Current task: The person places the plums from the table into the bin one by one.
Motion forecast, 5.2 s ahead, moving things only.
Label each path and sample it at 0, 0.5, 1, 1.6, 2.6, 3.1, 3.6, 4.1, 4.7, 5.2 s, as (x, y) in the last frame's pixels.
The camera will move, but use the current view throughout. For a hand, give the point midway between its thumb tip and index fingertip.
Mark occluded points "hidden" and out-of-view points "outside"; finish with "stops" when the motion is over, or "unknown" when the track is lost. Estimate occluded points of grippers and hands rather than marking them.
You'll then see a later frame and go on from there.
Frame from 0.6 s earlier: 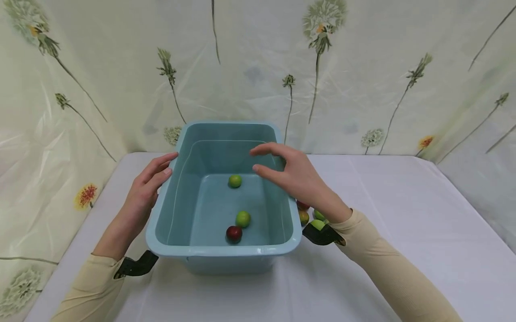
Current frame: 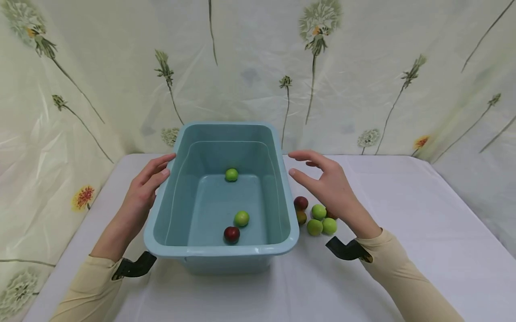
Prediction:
red plum: (331, 214) (331, 214) (331, 214) (331, 214) (332, 210) (333, 202) (326, 199) (317, 192) (310, 176) (303, 162)
right hand: (299, 164) (321, 175) (339, 187) (343, 198) (339, 208) (340, 200) (332, 197) (324, 191) (319, 175) (313, 162)

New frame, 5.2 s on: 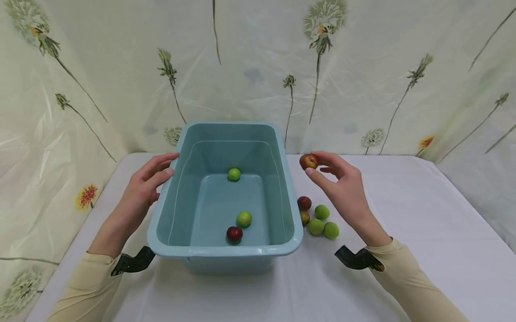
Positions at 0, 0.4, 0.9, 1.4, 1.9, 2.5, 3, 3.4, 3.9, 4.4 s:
red plum: (309, 162) (294, 152) (266, 148) (243, 161) (242, 206) stops
right hand: (317, 162) (304, 153) (279, 150) (255, 163) (254, 171) (255, 170) (259, 163) (268, 161) (284, 164) (307, 174)

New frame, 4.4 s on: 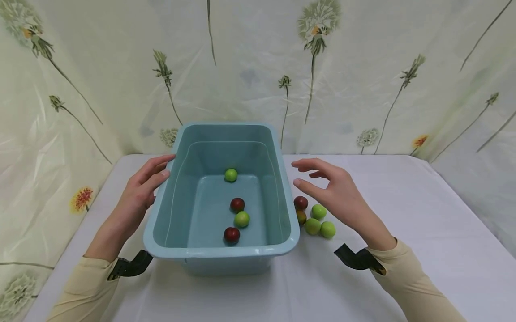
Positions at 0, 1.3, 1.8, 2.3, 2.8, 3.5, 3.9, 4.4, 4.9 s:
green plum: (327, 230) (327, 230) (327, 230) (329, 229) (331, 227) (330, 215) (320, 211) (311, 200) (303, 188)
right hand: (303, 173) (335, 213) (334, 221) (334, 225) (337, 223) (335, 212) (327, 207) (318, 198) (311, 187)

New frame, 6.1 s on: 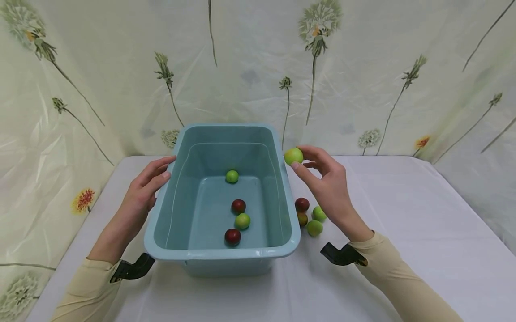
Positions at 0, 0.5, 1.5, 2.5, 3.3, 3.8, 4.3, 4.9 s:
green plum: (293, 157) (272, 148) (237, 167) (199, 218) stops
right hand: (303, 158) (284, 150) (247, 167) (249, 170) (267, 162) (287, 158) (303, 165) (322, 180)

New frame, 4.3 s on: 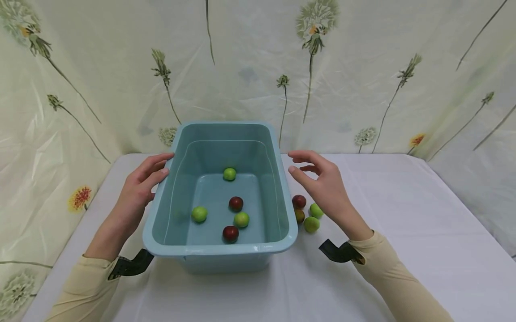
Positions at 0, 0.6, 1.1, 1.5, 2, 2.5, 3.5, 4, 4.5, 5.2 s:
green plum: (316, 210) (316, 210) (316, 210) (316, 210) (317, 209) (318, 208) (316, 188) (308, 175) (299, 164) (278, 149)
right hand: (300, 162) (319, 177) (325, 191) (325, 199) (325, 207) (325, 206) (321, 188) (314, 174) (307, 164) (286, 150)

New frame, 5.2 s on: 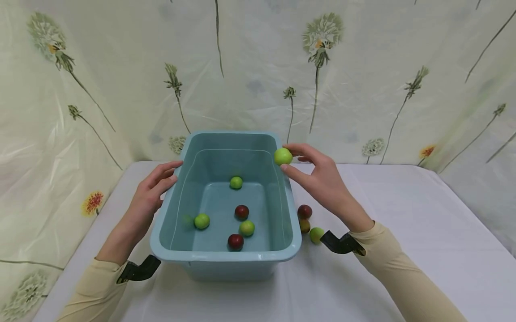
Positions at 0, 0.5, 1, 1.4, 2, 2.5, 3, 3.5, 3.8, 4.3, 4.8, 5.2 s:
green plum: (283, 157) (255, 162) (247, 175) (248, 177) (250, 208) stops
right hand: (291, 159) (265, 164) (257, 176) (257, 177) (256, 177) (259, 173) (288, 167) (316, 194) (324, 209) (325, 226) stops

